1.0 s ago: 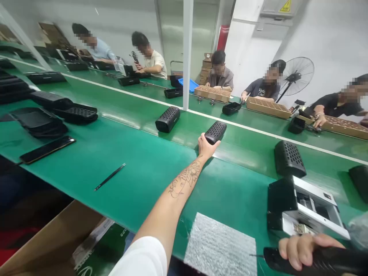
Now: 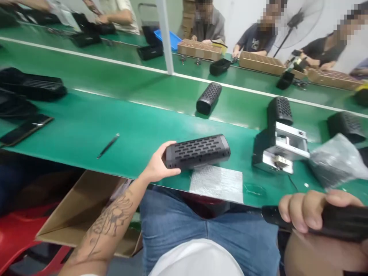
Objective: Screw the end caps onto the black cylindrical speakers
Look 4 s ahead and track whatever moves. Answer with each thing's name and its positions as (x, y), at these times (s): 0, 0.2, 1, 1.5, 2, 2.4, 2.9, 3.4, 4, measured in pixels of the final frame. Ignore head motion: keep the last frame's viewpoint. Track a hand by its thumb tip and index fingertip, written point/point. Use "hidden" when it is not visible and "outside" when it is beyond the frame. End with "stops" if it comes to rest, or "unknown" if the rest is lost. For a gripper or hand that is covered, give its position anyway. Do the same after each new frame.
black cylindrical speaker: (197, 152) (218, 178) (220, 181) stops
black electric screwdriver: (328, 219) outside (332, 212) (319, 211) (316, 221) (350, 163) (341, 217) (288, 214) (278, 210)
left hand: (181, 168)/(176, 142) (198, 191)/(198, 162) (200, 195)/(202, 164) (200, 196)/(202, 164) (201, 196)/(202, 164) (204, 195)/(205, 165) (205, 196)/(205, 165) stops
right hand: outside/(346, 211) outside/(367, 223) (309, 221)/(291, 198) (303, 219)/(289, 199) (295, 234)/(282, 210) (341, 154)/(331, 156) outside/(346, 198) (267, 225)/(256, 201) (249, 217)/(246, 200)

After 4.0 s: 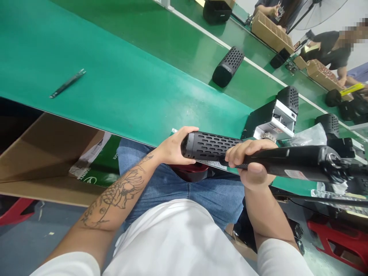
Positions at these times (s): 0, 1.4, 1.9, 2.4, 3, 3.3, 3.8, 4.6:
black electric screwdriver: (283, 161) (269, 161) (277, 165) (286, 168) (321, 142) (343, 161) (322, 168) (314, 165)
left hand: (195, 161)/(199, 130) (196, 162)/(198, 130) (197, 163)/(199, 131) (198, 162)/(194, 133) (218, 185)/(228, 184) (216, 163)/(231, 140) (221, 158)/(229, 132) (222, 156)/(228, 132)
right hand: (249, 167)/(246, 155) (227, 175)/(225, 149) unknown

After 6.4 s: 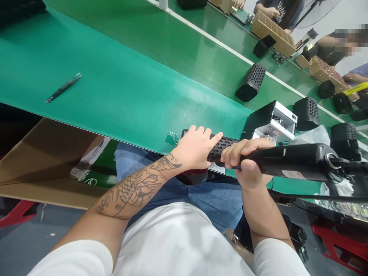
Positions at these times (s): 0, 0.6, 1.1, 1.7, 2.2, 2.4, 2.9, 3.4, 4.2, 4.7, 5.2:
black cylindrical speaker: (212, 147) (213, 147) (214, 148) (206, 147) (201, 147) (201, 146) (209, 146) (203, 47) (248, 53) stops
black electric screwdriver: (279, 160) (336, 140) (342, 155) (257, 157) (297, 151) (313, 148) (367, 141) (213, 135) (209, 135) (211, 134) (214, 131)
left hand: (211, 160)/(220, 134) (212, 159)/(219, 133) (199, 160)/(206, 128) (193, 163)/(198, 133) (194, 163)/(199, 134) (194, 163)/(198, 135) (187, 163)/(192, 130) (203, 68)/(184, 49) unknown
right hand: (242, 163)/(243, 157) (325, 131)/(328, 131) (327, 145)/(329, 143) (210, 160)/(218, 143) unknown

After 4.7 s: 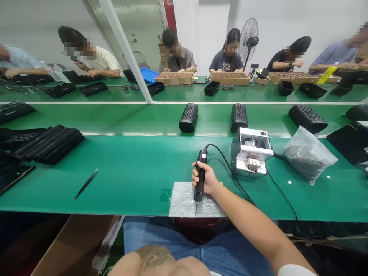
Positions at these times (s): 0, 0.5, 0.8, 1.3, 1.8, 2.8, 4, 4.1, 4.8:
right hand: (196, 162)/(194, 165) (200, 156)/(197, 160) (200, 158)/(197, 165) (196, 162)/(194, 171) (197, 162)/(194, 168) (204, 161)/(199, 168) (196, 164)/(195, 171) stops

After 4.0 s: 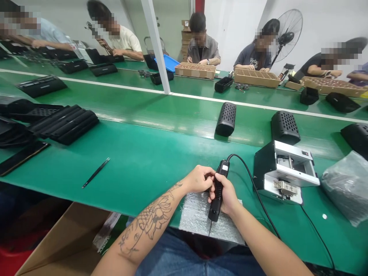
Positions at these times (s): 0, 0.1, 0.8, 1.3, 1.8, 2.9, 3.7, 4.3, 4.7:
left hand: (211, 181)/(217, 180) (210, 181)/(217, 180) (212, 182)/(218, 179) (212, 182)/(218, 179) (212, 179)/(219, 178) (217, 176)/(222, 174) (202, 174)/(195, 170) stops
right hand: (215, 173)/(212, 180) (214, 173)/(212, 180) (214, 174)/(213, 181) (214, 174)/(213, 180) (215, 172)/(213, 178) (225, 173)/(219, 177) (221, 173)/(218, 176) stops

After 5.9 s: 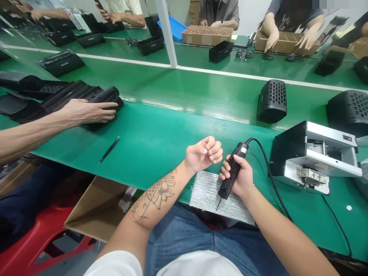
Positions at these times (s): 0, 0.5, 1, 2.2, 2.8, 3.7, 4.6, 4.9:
black electric screwdriver: (233, 171) (233, 171) (233, 171) (232, 170) (233, 170) (232, 170) (238, 170) (246, 172)
left hand: (209, 151)/(204, 149) (206, 145)/(202, 147) (206, 147)/(201, 149) (200, 156)/(198, 159) (203, 154)/(199, 154) (203, 153)/(200, 150) (203, 131)/(200, 142) (205, 133)/(203, 141)
right hand: (232, 155)/(229, 158) (232, 155)/(229, 159) (233, 155)/(229, 159) (234, 155)/(228, 158) (233, 154)/(230, 158) (234, 155)/(230, 158) (247, 152)/(239, 157) (259, 154)/(249, 159)

